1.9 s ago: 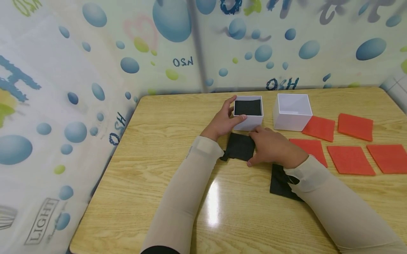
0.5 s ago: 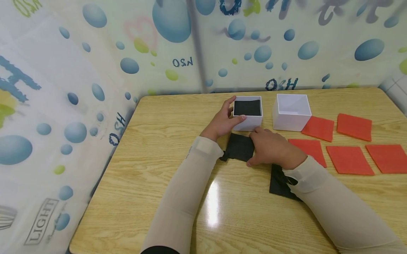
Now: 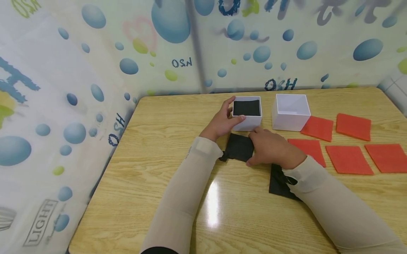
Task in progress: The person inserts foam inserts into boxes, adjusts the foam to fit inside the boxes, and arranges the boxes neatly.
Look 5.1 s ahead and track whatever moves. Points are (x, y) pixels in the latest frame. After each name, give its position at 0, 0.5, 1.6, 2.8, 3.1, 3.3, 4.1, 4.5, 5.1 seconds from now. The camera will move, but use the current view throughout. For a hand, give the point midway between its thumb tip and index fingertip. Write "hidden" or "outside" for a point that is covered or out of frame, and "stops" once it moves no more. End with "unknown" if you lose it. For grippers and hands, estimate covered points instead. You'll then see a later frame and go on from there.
black foam square: (240, 147) (241, 147) (240, 146) (239, 144) (239, 144) (239, 145) (239, 143) (239, 142) (246, 139)
right hand: (245, 151) (244, 150) (241, 146) (241, 143) (241, 144) (241, 145) (240, 142) (240, 140) (247, 135)

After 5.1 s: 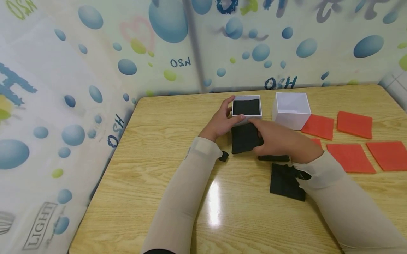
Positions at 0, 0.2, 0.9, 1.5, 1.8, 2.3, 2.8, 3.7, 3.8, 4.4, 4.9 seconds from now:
black foam square: (245, 138) (248, 137) (255, 128) (250, 110) (250, 108) (250, 107) (248, 106) stops
right hand: (247, 135) (249, 134) (258, 124) (254, 111) (254, 110) (255, 108) (255, 107) (252, 108) (252, 108) (246, 125) (245, 124)

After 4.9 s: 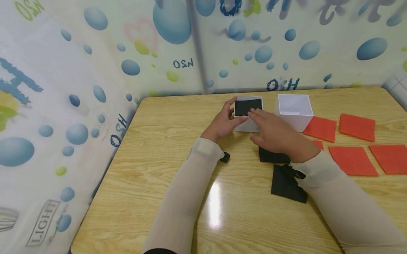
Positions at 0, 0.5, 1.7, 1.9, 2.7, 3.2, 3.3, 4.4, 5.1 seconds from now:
black foam square: (273, 156) (273, 156) (273, 156) (273, 156) (273, 156) (273, 156) (273, 156) (268, 149) (267, 147)
right hand: (247, 125) (246, 126) (245, 126) (245, 125) (262, 125) (273, 141) (274, 143) (272, 155) (273, 153)

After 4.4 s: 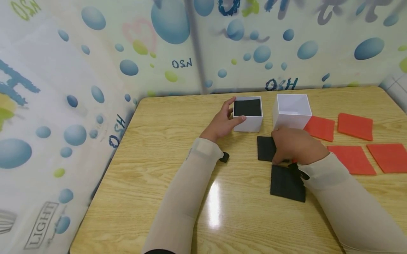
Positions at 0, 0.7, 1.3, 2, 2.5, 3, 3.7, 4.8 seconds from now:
black foam square: (268, 149) (267, 148) (267, 144) (270, 137) (269, 127) (259, 117) (253, 111) (249, 107)
right hand: (271, 155) (272, 152) (267, 144) (265, 134) (266, 125) (257, 118) (253, 110) (255, 107)

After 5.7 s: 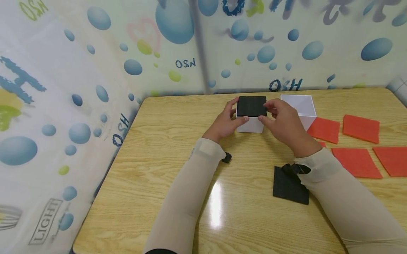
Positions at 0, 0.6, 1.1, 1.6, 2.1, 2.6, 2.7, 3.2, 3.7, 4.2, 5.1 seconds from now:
right hand: (258, 112) (247, 123) (247, 126) (247, 127) (247, 127) (247, 128) (247, 129) (247, 127) (251, 123) (263, 149) (295, 188)

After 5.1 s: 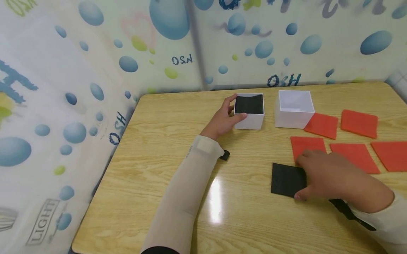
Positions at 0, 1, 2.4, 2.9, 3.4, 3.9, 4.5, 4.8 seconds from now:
black foam square: (288, 181) (287, 181) (285, 184) (284, 181) (280, 169) (278, 159) (271, 126) (261, 110)
right hand: (292, 184) (294, 187) (289, 186) (285, 183) (280, 172) (280, 161) (271, 129) (262, 113)

